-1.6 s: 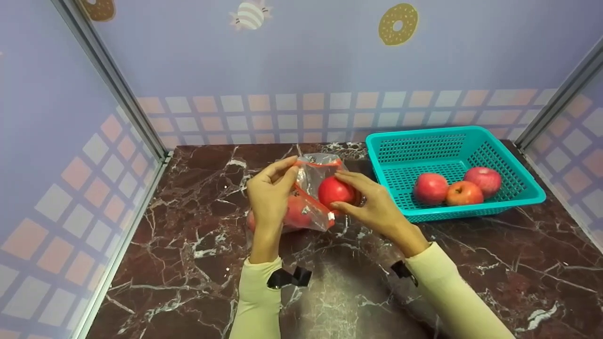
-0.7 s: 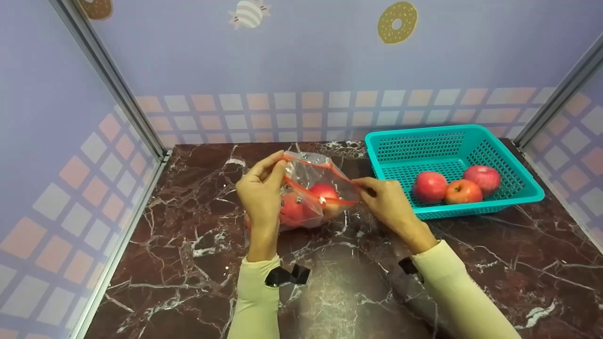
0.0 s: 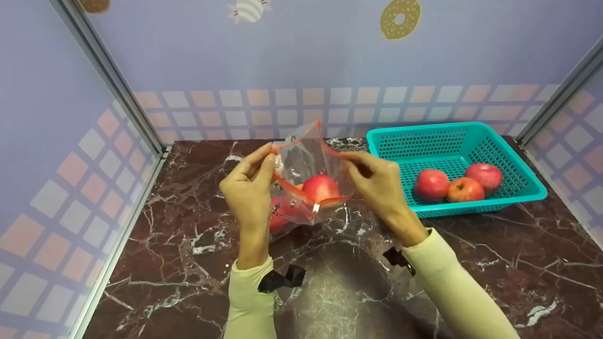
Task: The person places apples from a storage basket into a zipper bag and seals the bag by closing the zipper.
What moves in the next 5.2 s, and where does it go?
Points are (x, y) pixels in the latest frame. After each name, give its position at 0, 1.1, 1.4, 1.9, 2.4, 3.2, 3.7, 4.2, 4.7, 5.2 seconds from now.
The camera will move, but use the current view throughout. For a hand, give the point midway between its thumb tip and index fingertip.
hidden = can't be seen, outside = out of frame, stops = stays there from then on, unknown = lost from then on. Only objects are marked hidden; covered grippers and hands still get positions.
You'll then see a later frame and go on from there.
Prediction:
clear zipper bag with orange seal: (306, 179) (305, 185) (311, 190) (314, 188) (318, 187) (325, 186) stops
red apple: (320, 191) (310, 204) (311, 213) (315, 207) stops
left hand: (269, 146) (276, 151) (292, 158) (291, 157) (292, 159) (298, 159) stops
right hand: (341, 155) (338, 158) (330, 171) (338, 169) (350, 172) (396, 161) (415, 159) (425, 165) (426, 176) (427, 177)

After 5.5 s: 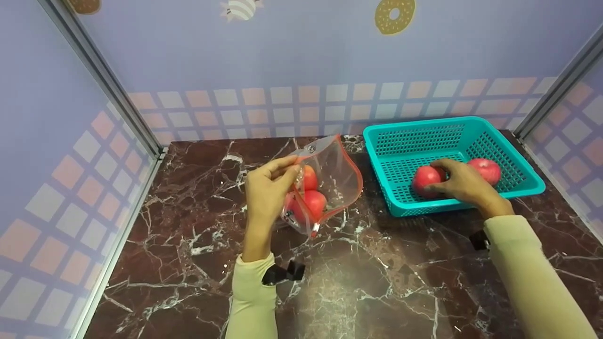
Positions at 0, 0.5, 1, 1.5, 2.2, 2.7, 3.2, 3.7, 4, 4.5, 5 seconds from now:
clear zipper bag with orange seal: (321, 186) (322, 185) (321, 185) (321, 185) (321, 185) (319, 185) (315, 186) stops
red apple: (428, 182) (427, 181) (427, 173) (417, 166) (395, 162) (371, 166) (341, 174) (334, 173) (323, 176) (323, 180) (332, 179)
left hand: (295, 159) (295, 159) (295, 159) (294, 159) (294, 159) (295, 158) (294, 158) (295, 158) (294, 158) (292, 156) (282, 151)
right hand: (424, 173) (424, 172) (425, 166) (418, 159) (399, 157) (376, 162) (346, 169) (334, 170) (323, 173) (320, 171) (347, 162)

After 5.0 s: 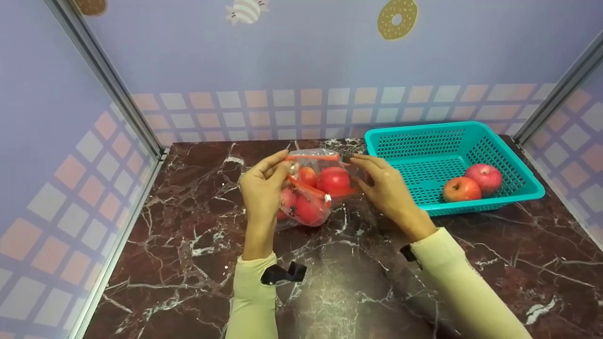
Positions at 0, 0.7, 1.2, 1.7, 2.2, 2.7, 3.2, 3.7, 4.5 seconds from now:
clear zipper bag with orange seal: (314, 187) (313, 183) (316, 189) (320, 191) (322, 195) stops
left hand: (285, 153) (274, 148) (271, 149) (277, 149) (280, 151) stops
right hand: (349, 165) (350, 158) (344, 137) (357, 143) (366, 151) (390, 152) (405, 154) (427, 158) (449, 172)

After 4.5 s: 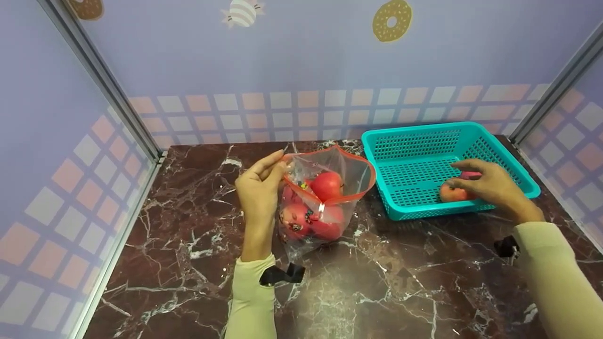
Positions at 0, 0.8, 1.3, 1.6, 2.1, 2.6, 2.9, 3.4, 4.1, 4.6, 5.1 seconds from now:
orange-red apple: (453, 192) (453, 190) (450, 189) (444, 186) (432, 174) (413, 163) (403, 153) (372, 156) (342, 170) (325, 183) (321, 187)
right hand: (445, 172) (449, 183) (446, 182) (443, 178) (432, 167) (417, 157) (410, 150) (381, 153) (348, 166) (329, 178) (323, 185)

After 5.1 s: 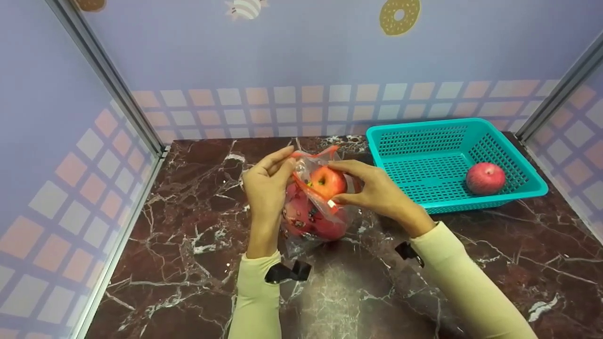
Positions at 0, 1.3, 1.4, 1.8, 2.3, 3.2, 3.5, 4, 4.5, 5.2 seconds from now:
right hand: (327, 181) (351, 171) (352, 169) (359, 162) (366, 157) (376, 154) (385, 154) (412, 152) (452, 146) (480, 164)

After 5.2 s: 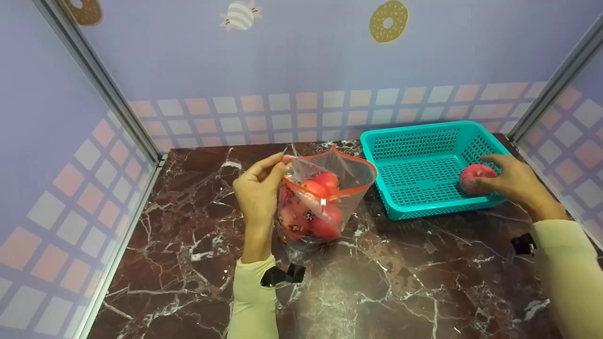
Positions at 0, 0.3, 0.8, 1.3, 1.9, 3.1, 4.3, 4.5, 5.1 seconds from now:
pinkish-red apple: (478, 180) (477, 180) (475, 180) (474, 180) (459, 166) (396, 151) (350, 171) (349, 174) (345, 188)
right hand: (472, 166) (474, 170) (471, 171) (471, 171) (458, 159) (400, 147) (350, 167) (348, 171) (347, 163)

